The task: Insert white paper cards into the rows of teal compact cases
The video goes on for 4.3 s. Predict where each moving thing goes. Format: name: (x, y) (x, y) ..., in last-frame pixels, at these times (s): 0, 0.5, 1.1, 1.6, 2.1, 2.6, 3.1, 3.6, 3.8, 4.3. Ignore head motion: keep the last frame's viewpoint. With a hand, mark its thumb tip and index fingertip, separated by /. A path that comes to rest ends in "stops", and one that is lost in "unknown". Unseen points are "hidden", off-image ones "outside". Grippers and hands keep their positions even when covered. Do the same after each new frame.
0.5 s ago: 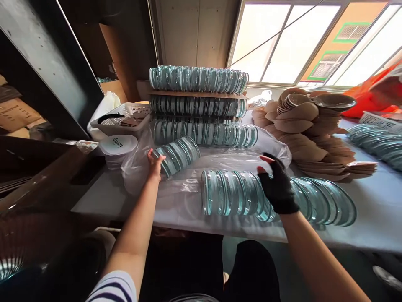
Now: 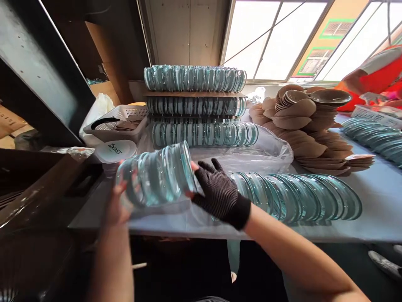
long row of teal compact cases: (286, 198) (286, 198) (291, 199) (275, 199) (277, 196) (294, 201) (268, 199) stops
short row of teal compact cases: (156, 176) (168, 190) (181, 205) (181, 205) (181, 205) (183, 198) (181, 198) (176, 202) (179, 199) (181, 199)
translucent plastic bag: (210, 156) (210, 156) (220, 148) (203, 164) stops
right hand: (187, 193)/(188, 165) (232, 211)/(228, 190) (216, 207)/(214, 184) (348, 185)/(343, 184) unknown

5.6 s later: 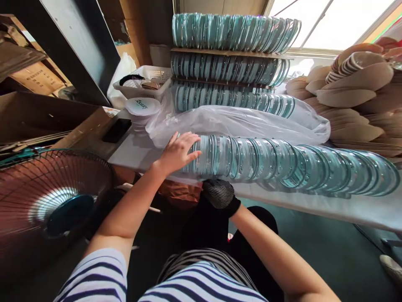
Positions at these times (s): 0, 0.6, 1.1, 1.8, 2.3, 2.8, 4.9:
long row of teal compact cases: (305, 166) (305, 166) (305, 166) (305, 164) (303, 170) (296, 169) (274, 161)
short row of teal compact cases: (206, 156) (199, 154) (199, 154) (196, 152) (196, 152) (197, 152) (175, 146)
left hand: (201, 153)/(203, 141) (214, 156)/(219, 141) (214, 155)/(219, 141) (239, 166)/(239, 142) unknown
right hand: (205, 184)/(201, 182) (225, 140)/(220, 140) (218, 186)/(213, 183) (239, 139)/(232, 139) (236, 188)/(233, 187) (401, 160)/outside (231, 134)/(233, 138)

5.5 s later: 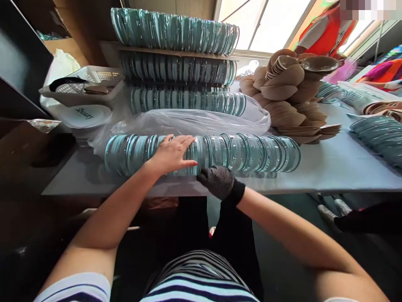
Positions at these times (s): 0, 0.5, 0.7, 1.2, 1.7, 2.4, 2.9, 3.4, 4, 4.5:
long row of teal compact cases: (232, 154) (232, 155) (231, 154) (232, 158) (234, 156) (231, 157) (231, 154) (229, 153) (225, 156) (223, 155)
left hand: (196, 161)/(196, 139) (214, 162)/(213, 136) (216, 163)/(216, 140) (215, 162)/(216, 141) (214, 162)/(215, 141) (215, 162)/(215, 141) (215, 163)/(216, 142) (211, 161)/(212, 139) (220, 158)/(219, 138) (219, 159)/(219, 140)
right hand: (199, 175)/(198, 177) (220, 135)/(218, 128) (216, 135)/(207, 134) (216, 138)/(214, 138) (221, 135)/(216, 132) (218, 137)/(215, 137) (216, 180)/(214, 183) (288, 133)/(291, 127) (227, 134)/(222, 129) (219, 138)/(212, 137)

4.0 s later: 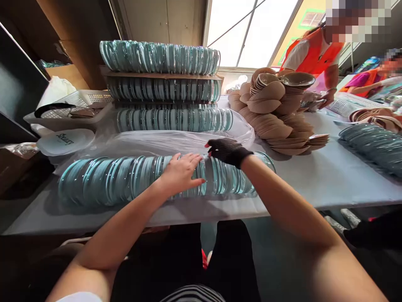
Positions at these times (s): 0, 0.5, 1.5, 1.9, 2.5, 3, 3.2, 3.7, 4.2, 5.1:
left hand: (204, 180)/(203, 158) (203, 180)/(203, 160) (219, 181)/(217, 157) (220, 184)/(221, 161) (238, 198)/(232, 165) (234, 187)/(229, 161) (229, 189)/(227, 162) (227, 193)/(227, 164) (225, 194)/(226, 161) (228, 189)/(229, 165)
right hand: (212, 152)/(207, 147) (205, 157)/(199, 155) (227, 157)/(223, 148) (224, 158)/(214, 154) (223, 159)/(214, 153) (225, 155)/(215, 150) (222, 157)/(212, 152) (228, 157)/(222, 157) (233, 158)/(227, 159) (234, 167)/(229, 168)

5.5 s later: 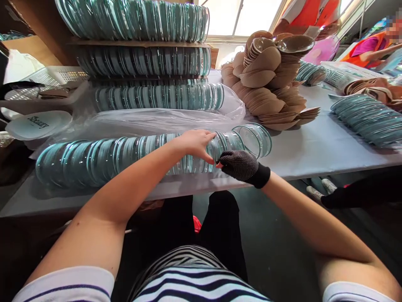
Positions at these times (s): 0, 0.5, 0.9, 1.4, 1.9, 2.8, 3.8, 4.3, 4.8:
long row of teal compact cases: (196, 154) (195, 152) (194, 154) (192, 154) (194, 154) (194, 153) (193, 153) (187, 154) (196, 154)
left hand: (213, 163)/(217, 135) (210, 163)/(216, 134) (232, 153)/(222, 132) (229, 157)/(224, 134) (230, 157)/(223, 136) (236, 154)/(235, 125) (247, 152)/(240, 131) (247, 153)/(240, 125) (247, 153)/(241, 135)
right hand: (219, 166)/(217, 167) (217, 181)/(212, 178) (229, 131)/(225, 129) (225, 135)/(217, 134) (239, 146)/(234, 147) (272, 158)/(275, 153) (250, 126)/(249, 117) (234, 124)/(240, 125) (243, 133)/(244, 135)

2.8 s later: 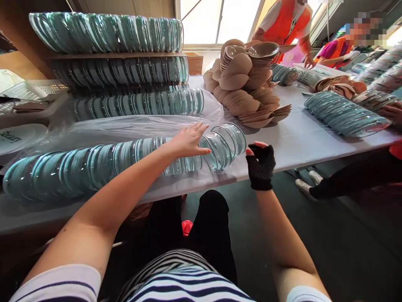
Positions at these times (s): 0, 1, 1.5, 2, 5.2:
long row of teal compact cases: (175, 155) (176, 155) (169, 157) (178, 156) (191, 151)
stack of round white paper cards: (14, 138) (14, 138) (14, 138) (14, 138) (57, 133)
left hand: (210, 153)/(209, 126) (222, 150)/(216, 131) (222, 151)/(215, 126) (221, 151)/(217, 135) (45, 136)/(20, 129)
right hand: (243, 154)/(246, 149) (224, 126)/(223, 117) (212, 125)/(217, 126) (218, 133)/(220, 134) unknown

